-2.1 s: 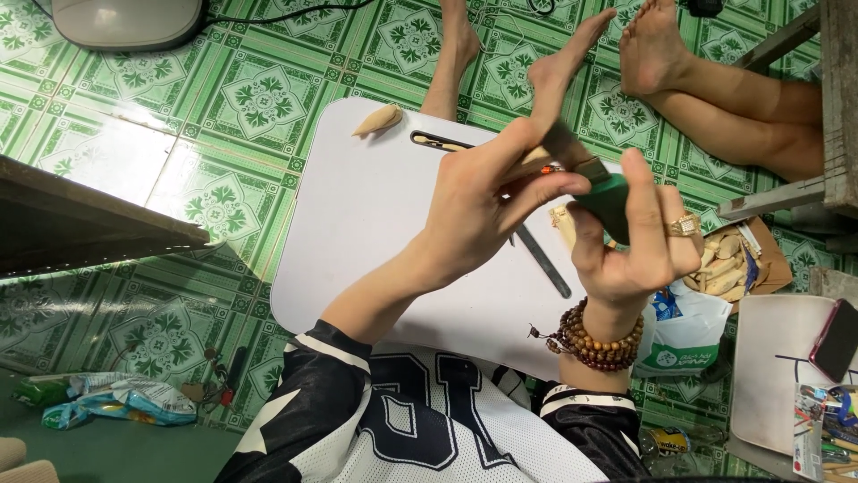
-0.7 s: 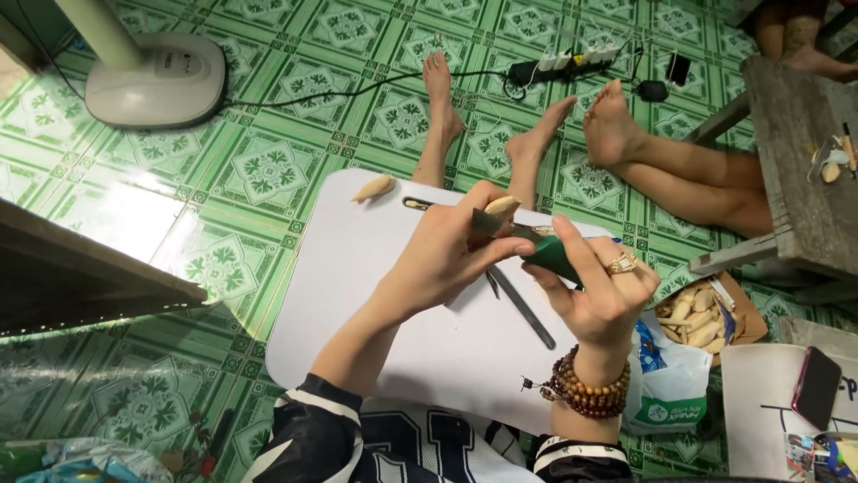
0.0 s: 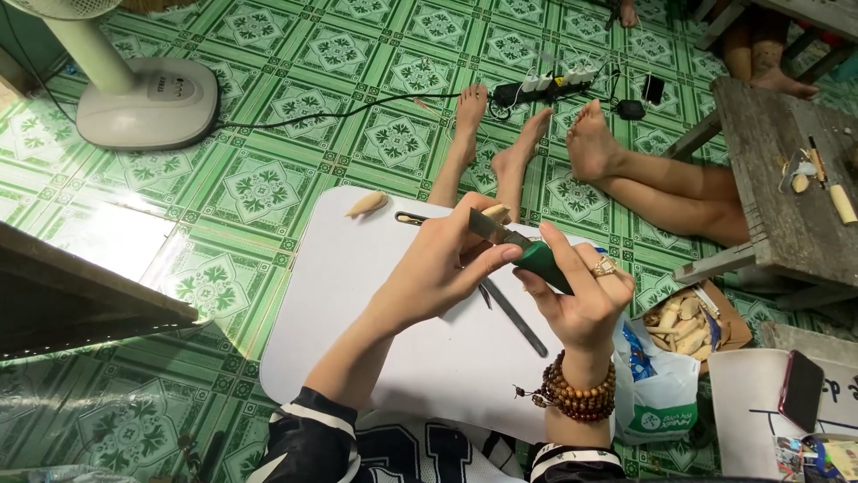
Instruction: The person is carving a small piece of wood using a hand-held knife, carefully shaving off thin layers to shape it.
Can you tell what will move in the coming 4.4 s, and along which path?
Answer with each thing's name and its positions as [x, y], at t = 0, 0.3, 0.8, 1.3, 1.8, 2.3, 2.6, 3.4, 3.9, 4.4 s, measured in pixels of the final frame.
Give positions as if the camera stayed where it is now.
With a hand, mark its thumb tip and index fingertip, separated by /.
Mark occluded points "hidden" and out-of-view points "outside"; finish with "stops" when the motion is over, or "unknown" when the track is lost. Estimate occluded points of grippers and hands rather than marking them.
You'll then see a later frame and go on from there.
green-handled utility knife: [527, 248] [524, 253] [530, 242] [530, 249] [524, 246] [576, 236] [529, 244] [583, 232] [537, 252] [529, 252]
left hand: [519, 252]/[507, 224] [517, 258]/[520, 216] [515, 246]/[517, 227] [524, 254]/[527, 215] [517, 248]/[514, 222] [510, 237]/[508, 206] [517, 255]/[519, 198] [503, 222]/[523, 202] [487, 219]/[511, 209] [481, 210]/[506, 201]
right hand: [515, 271]/[540, 223] [513, 272]/[534, 223] [516, 259]/[550, 218] [519, 273]/[542, 222] [516, 266]/[547, 217] [548, 258]/[581, 204] [512, 265]/[540, 216] [565, 256]/[590, 206] [518, 270]/[542, 218] [513, 268]/[534, 220]

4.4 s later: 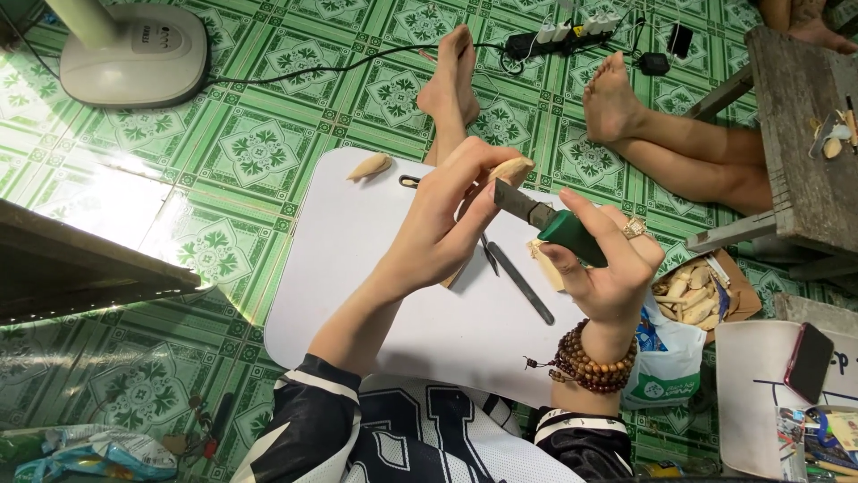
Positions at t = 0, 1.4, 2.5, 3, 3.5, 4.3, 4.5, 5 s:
green-handled utility knife: [551, 221] [542, 214] [551, 203] [597, 200] [551, 211] [545, 206] [546, 204] [537, 209]
small carved wood piece: [509, 172] [512, 177] [523, 164] [518, 168] [534, 175] [497, 167] [501, 168] [514, 168]
left hand: [502, 174]/[530, 164] [532, 232]/[523, 169] [536, 209]/[529, 153] [526, 193]/[530, 161] [544, 227]/[546, 170] [526, 206]/[530, 151] stops
right hand: [533, 239]/[557, 186] [531, 228]/[559, 185] [533, 216]/[570, 172] [576, 220]/[608, 173] [532, 220]/[567, 178] [553, 226]/[569, 190] [547, 221]/[570, 191] [540, 238]/[562, 186]

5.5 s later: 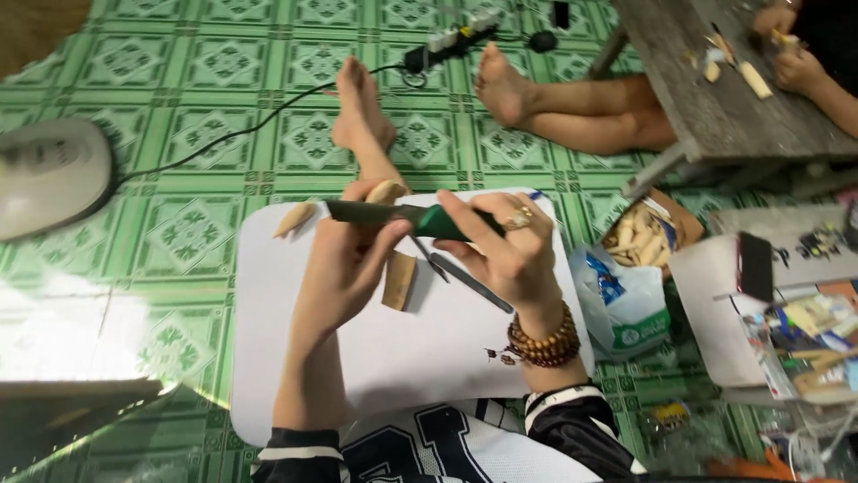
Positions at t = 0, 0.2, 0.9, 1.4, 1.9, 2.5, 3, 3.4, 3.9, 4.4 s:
left hand: [409, 221]/[408, 190] [407, 219]/[403, 193] [411, 216]/[400, 202] [417, 243]/[414, 194] [409, 226]/[402, 197] [411, 233]/[406, 190] [413, 235]/[406, 188] [414, 229]/[404, 188] [417, 239]/[411, 194] [419, 232]/[405, 204]

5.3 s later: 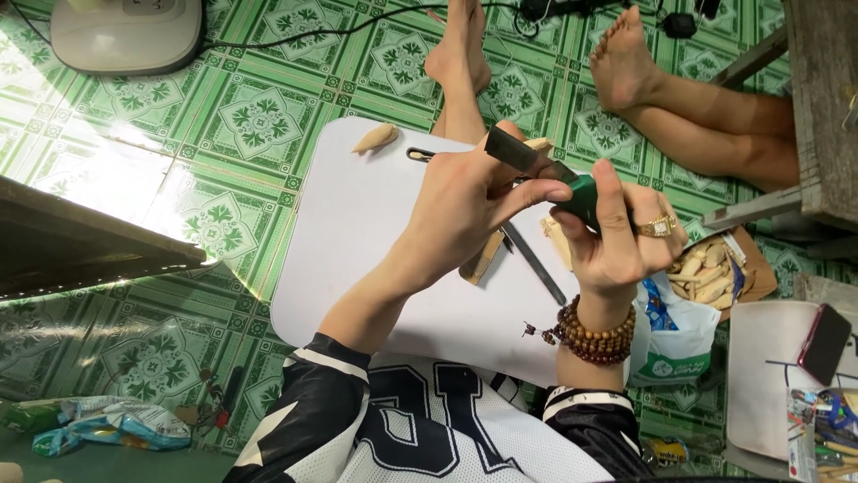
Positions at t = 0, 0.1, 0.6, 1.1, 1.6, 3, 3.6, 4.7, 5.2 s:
left hand: [558, 193]/[544, 163] [559, 195]/[543, 153] [542, 196]/[551, 155] [555, 208]/[558, 170] [548, 202]/[552, 161] [561, 195]/[547, 170] [547, 209]/[558, 155] [549, 208]/[559, 157] [550, 200]/[561, 147]
right hand: [555, 201]/[598, 159] [555, 201]/[596, 160] [561, 202]/[598, 158] [551, 224]/[588, 158] [549, 224]/[589, 159] [552, 217]/[593, 160] [553, 211]/[594, 167] [559, 212]/[590, 167] [560, 202]/[594, 157]

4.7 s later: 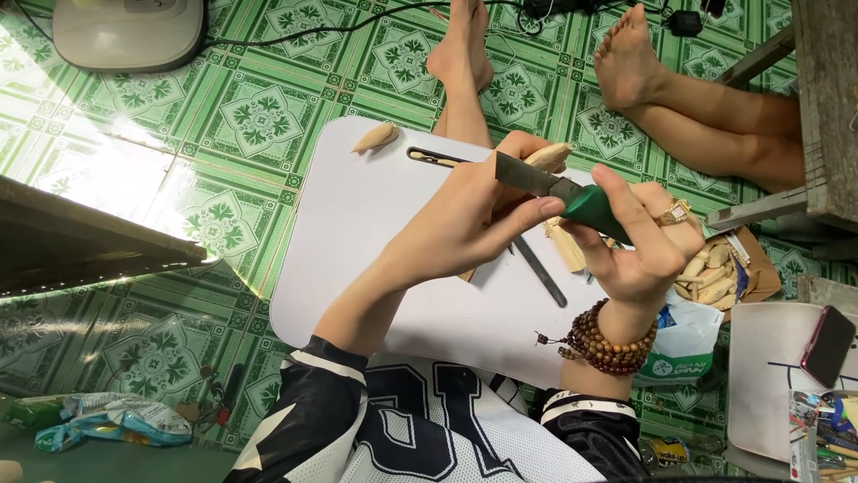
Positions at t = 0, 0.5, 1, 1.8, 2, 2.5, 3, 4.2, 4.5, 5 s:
green-handled utility knife: [574, 195] [573, 188] [584, 186] [579, 184] [576, 186] [606, 181] [572, 192] [609, 186] [576, 202] [596, 186]
small carved wood piece: [547, 157] [557, 150] [554, 151] [557, 147] [550, 147] [529, 148] [552, 143] [533, 149] [552, 158] [531, 156]
left hand: [555, 212]/[567, 159] [556, 203]/[568, 148] [559, 195]/[554, 158] [561, 198]/[569, 145] [560, 195]/[560, 144] [566, 190]/[556, 152] [553, 200]/[568, 137] [561, 198]/[556, 127] [561, 213]/[575, 136] [543, 185]/[543, 152]
right hand: [565, 214]/[597, 169] [566, 205]/[601, 159] [568, 204]/[615, 159] [567, 200]/[613, 157] [565, 198]/[613, 158] [573, 204]/[626, 151] [560, 209]/[601, 161] [591, 197]/[633, 158] [563, 214]/[602, 170] [583, 193]/[631, 156]

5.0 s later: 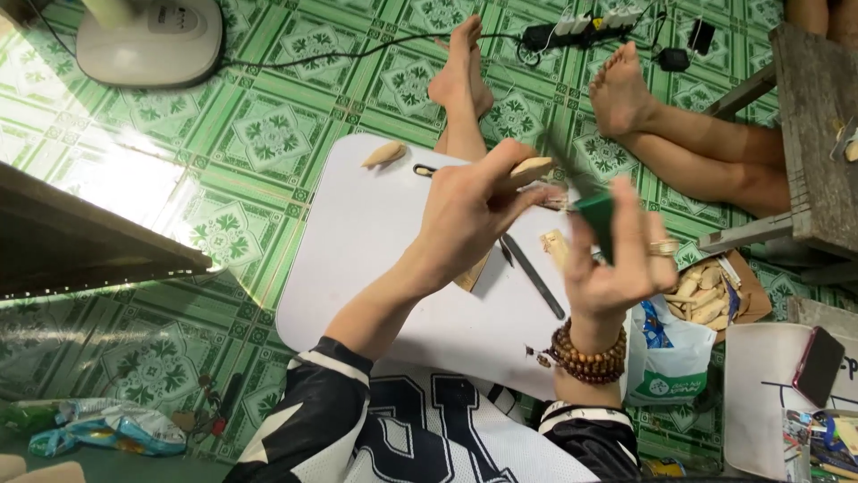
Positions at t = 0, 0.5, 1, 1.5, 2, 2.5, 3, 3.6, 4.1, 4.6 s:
green-handled utility knife: [591, 200] [588, 196] [577, 163] [572, 193] [567, 206] [591, 204] [568, 206] [568, 203] [564, 205] [562, 198]
small carved wood piece: [530, 170] [516, 158] [455, 70] [526, 143] [538, 162] [519, 173] [546, 169] [528, 159] stops
left hand: [541, 197]/[541, 167] [534, 194]/[539, 140] [483, 131]/[465, 54] [530, 204]/[550, 138] [537, 211]/[544, 151] [553, 220]/[549, 166] [547, 216]/[560, 164] [549, 212]/[541, 169] [555, 221]/[545, 175] [555, 212]/[531, 180]
right hand: [579, 206]/[624, 172] [570, 211]/[608, 169] [561, 187]/[592, 149] [555, 205]/[589, 169] [552, 215]/[591, 179] [571, 219]/[612, 178] [556, 216]/[589, 180] [551, 220]/[585, 177] [548, 216]/[582, 178] [546, 210]/[585, 175]

